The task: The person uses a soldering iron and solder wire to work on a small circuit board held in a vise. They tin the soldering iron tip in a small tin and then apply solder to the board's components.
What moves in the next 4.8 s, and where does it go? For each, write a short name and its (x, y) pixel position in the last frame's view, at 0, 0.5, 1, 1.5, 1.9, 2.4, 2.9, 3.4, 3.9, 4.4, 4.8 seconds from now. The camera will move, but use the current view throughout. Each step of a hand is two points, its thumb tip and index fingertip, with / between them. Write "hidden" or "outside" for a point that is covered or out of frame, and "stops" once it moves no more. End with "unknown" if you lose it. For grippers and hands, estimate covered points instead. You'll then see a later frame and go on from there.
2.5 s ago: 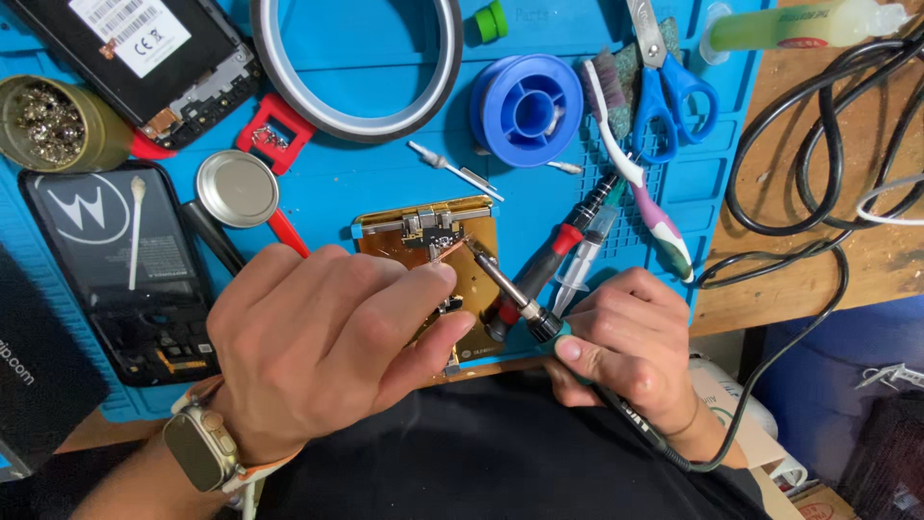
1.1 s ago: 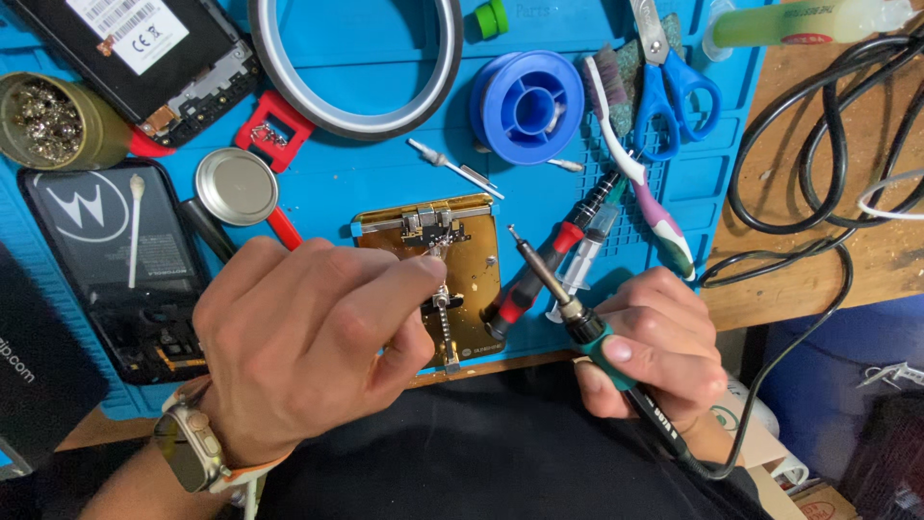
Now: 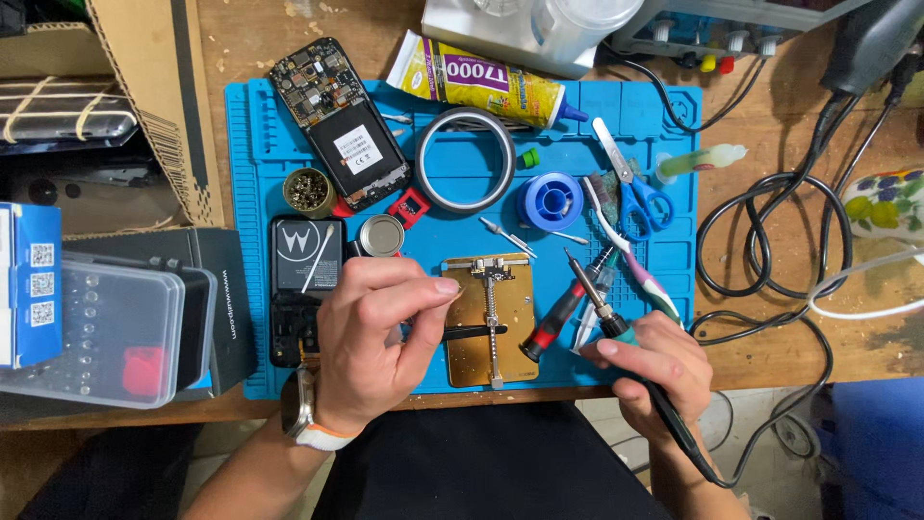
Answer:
soldering iron with teal grip: (618, 332) (623, 329) (625, 338) (634, 342) (642, 336) (641, 329) (641, 334) (639, 326) (616, 339) (621, 338) (633, 331)
short copper desoldering wick: hidden (455, 302) (459, 297) (462, 292) (479, 306) (477, 311) (499, 307) (520, 317) (483, 281) (500, 273) (471, 283)
left hand: (445, 295)/(442, 285) (440, 315)/(425, 241) (404, 310)/(401, 260) (432, 300)/(435, 307) (450, 304)/(459, 312) (462, 325)/(450, 322) (486, 309)/(487, 304) (497, 312)/(492, 322) (490, 293)/(482, 302) (482, 270)/(496, 279) (479, 309)/(483, 317)
right hand: (626, 389)/(604, 343) (629, 387)/(607, 339) (629, 394)/(610, 348) (633, 388)/(618, 351) (642, 384)/(624, 346) (639, 377)/(625, 341) (639, 383)/(620, 347) (629, 367)/(616, 341) (607, 361)/(624, 337) (611, 362)/(633, 337) (634, 380)/(619, 345)

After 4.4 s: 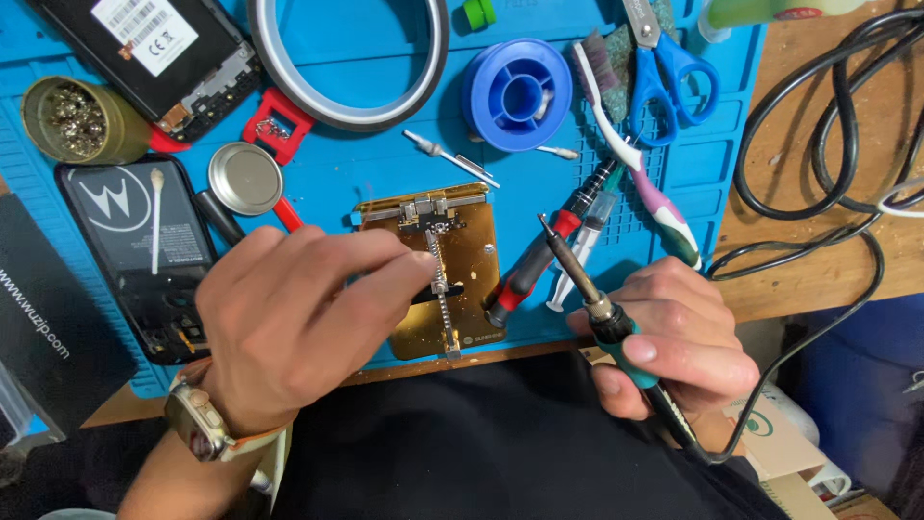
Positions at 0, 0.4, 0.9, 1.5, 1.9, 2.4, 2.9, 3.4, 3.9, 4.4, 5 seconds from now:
soldering iron with teal grip: (618, 338) (637, 326) (634, 324) (627, 330) (630, 365) (635, 355) (620, 344) (578, 338) (572, 327) (561, 323) (560, 316)
short copper desoldering wick: (432, 251) (384, 274) (365, 266) (342, 257) (330, 252) (386, 250) (448, 248) (471, 234) (468, 231) stops
left hand: (401, 249)/(426, 262) (402, 312)/(406, 332) (398, 281)/(357, 261) (266, 291)/(313, 272) (318, 237)/(312, 241) (333, 245)/(332, 277) (425, 242)/(417, 252) (452, 235)/(445, 265) (441, 230)/(421, 288) (444, 232)/(425, 276) (444, 223)/(419, 280)
right hand: (601, 368)/(638, 344) (633, 401)/(614, 350) (634, 404)/(613, 348) (623, 414)/(599, 351) (641, 449)/(607, 387) (612, 414)/(608, 376) (606, 400)/(594, 366) (603, 379)/(587, 353) (591, 367)/(580, 343) (578, 361)/(568, 337) (579, 342)/(565, 330)

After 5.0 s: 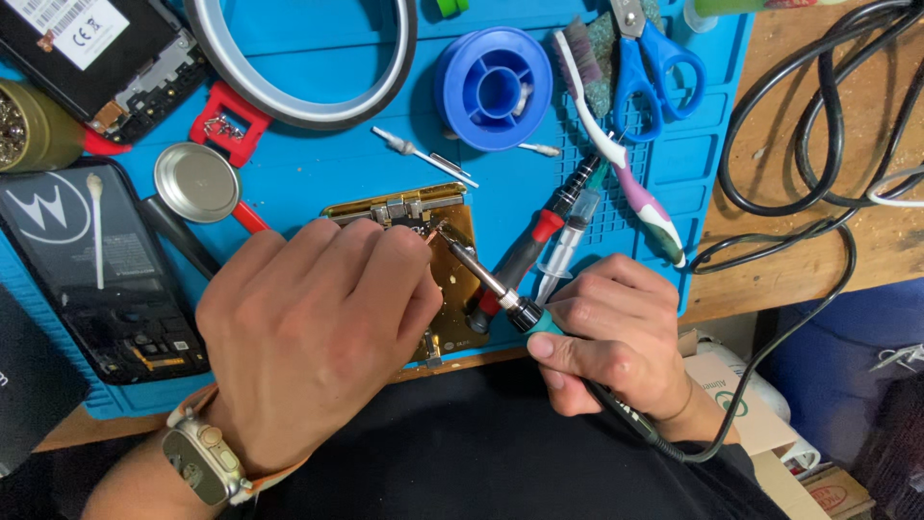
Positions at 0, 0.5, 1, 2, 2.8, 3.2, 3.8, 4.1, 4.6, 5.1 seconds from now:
short copper desoldering wick: (433, 233) (431, 233) (420, 238) stops
left hand: (410, 226)/(384, 289) (409, 232)/(394, 275) (388, 243)/(388, 249) (389, 251)/(392, 262) (383, 243)/(384, 261) (385, 247)/(387, 257) (390, 253)/(390, 261) stops

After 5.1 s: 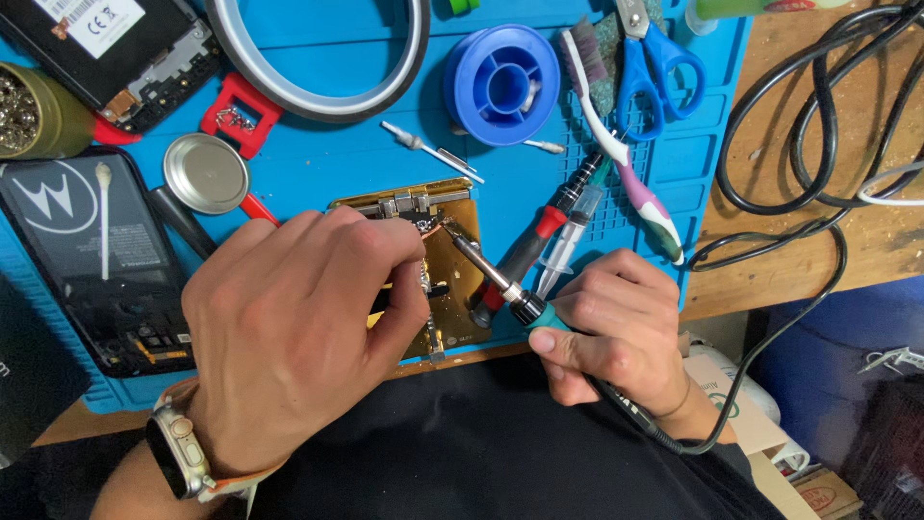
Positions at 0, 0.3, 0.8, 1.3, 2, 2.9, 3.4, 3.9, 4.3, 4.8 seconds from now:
soldering iron with teal grip: (540, 316) (539, 322) (629, 337) (620, 332) (631, 359) (632, 356) (631, 355) (639, 368) (637, 355) (643, 359)
short copper desoldering wick: (430, 231) (429, 236) (316, 244) (178, 321) hidden hidden (121, 475) (192, 403) (107, 468) hidden
left hand: (403, 245)/(406, 256) (400, 245)/(403, 255) (339, 282)/(329, 293) (175, 327)/(158, 323) (203, 362)/(163, 316) outside/(128, 406) outside/(120, 368) (89, 400)/(19, 264) outside/(75, 295) (140, 436)/(193, 296)
right hand: (557, 344)/(544, 334) (563, 337)/(543, 338) (603, 372)/(654, 358) (587, 332)/(637, 353) (580, 365)/(636, 367) (614, 387)/(653, 362) (616, 391)/(654, 365) (612, 403)/(640, 375) (621, 391)/(606, 369) (626, 413)/(604, 365)

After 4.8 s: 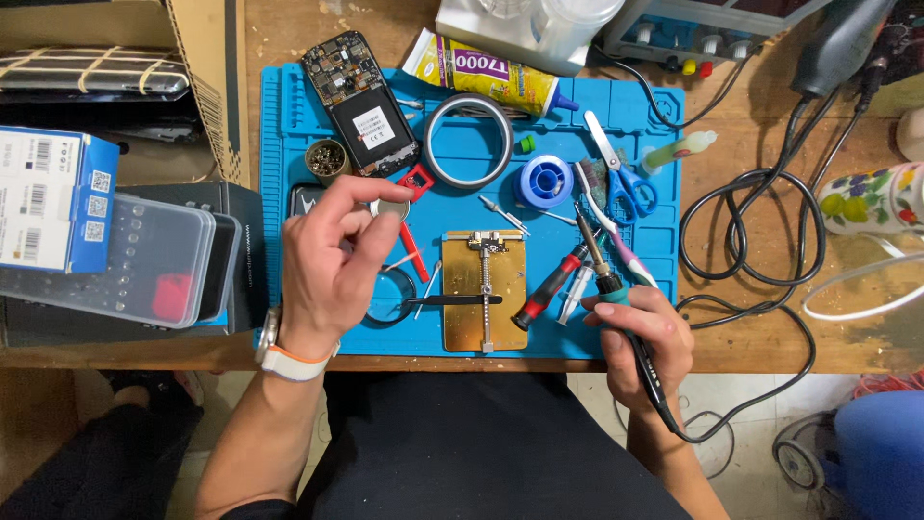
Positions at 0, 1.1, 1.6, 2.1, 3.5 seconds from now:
soldering iron with teal grip: (616, 299) (622, 299) (614, 311) (599, 305) (586, 291)
short copper desoldering wick: hidden (479, 201) (472, 205) (419, 211) hidden
round tin of brass wool tip cleaner: (328, 159) (328, 159) (328, 159) (328, 159) (396, 228)
left hand: (397, 214)/(407, 199) (478, 210)/(485, 183) (482, 218)/(484, 195) (326, 149)/(314, 125) (422, 249)/(373, 200)
right hand: (608, 335)/(595, 310) (612, 338)/(601, 316) (608, 348)/(590, 327) (586, 319)/(588, 321) (587, 312)/(593, 289)

